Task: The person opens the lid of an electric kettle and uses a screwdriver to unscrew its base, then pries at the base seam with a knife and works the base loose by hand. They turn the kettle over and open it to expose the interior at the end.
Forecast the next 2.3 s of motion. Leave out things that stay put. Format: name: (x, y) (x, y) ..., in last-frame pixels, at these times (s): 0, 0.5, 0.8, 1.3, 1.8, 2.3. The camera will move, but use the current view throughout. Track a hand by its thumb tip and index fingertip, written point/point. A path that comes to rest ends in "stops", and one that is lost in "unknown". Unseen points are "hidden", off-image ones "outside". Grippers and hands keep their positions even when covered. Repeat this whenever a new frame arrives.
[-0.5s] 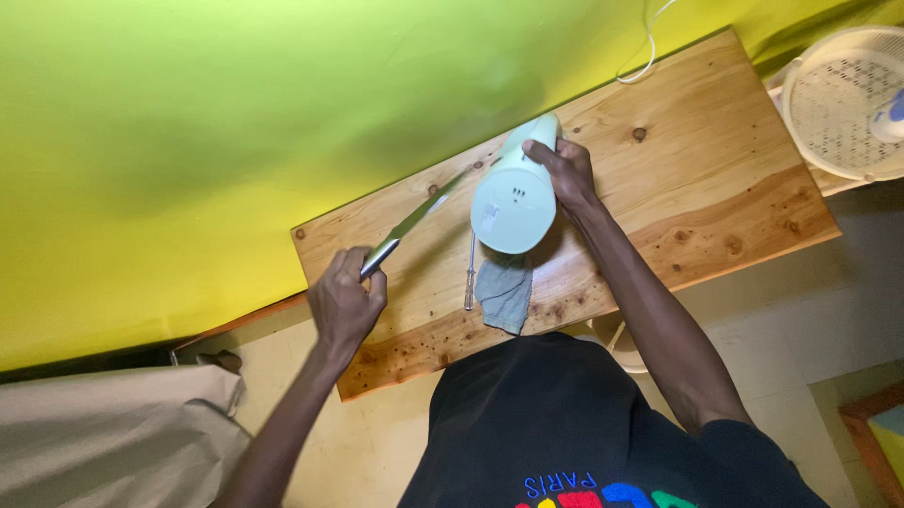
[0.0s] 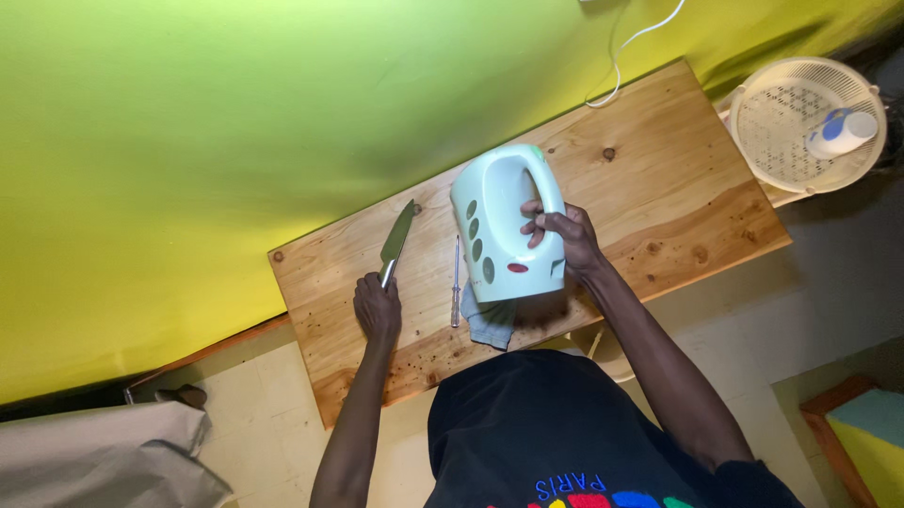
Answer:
pale green electric kettle: (506, 223) (492, 234) (493, 234) (509, 237) (538, 230) (540, 281)
kitchen knife with steel handle: (394, 250) (375, 253) stops
left hand: (395, 274)/(380, 274) (439, 262)/(444, 229) (479, 278)/(460, 227) (502, 294)/(476, 220) (523, 310)/(477, 222) (526, 335)/(471, 254)
right hand: (538, 218)/(523, 207) (557, 225)/(539, 211) (600, 164)/(546, 168) (529, 220)/(519, 194) (671, 154)/(637, 123) (648, 250)/(617, 191)

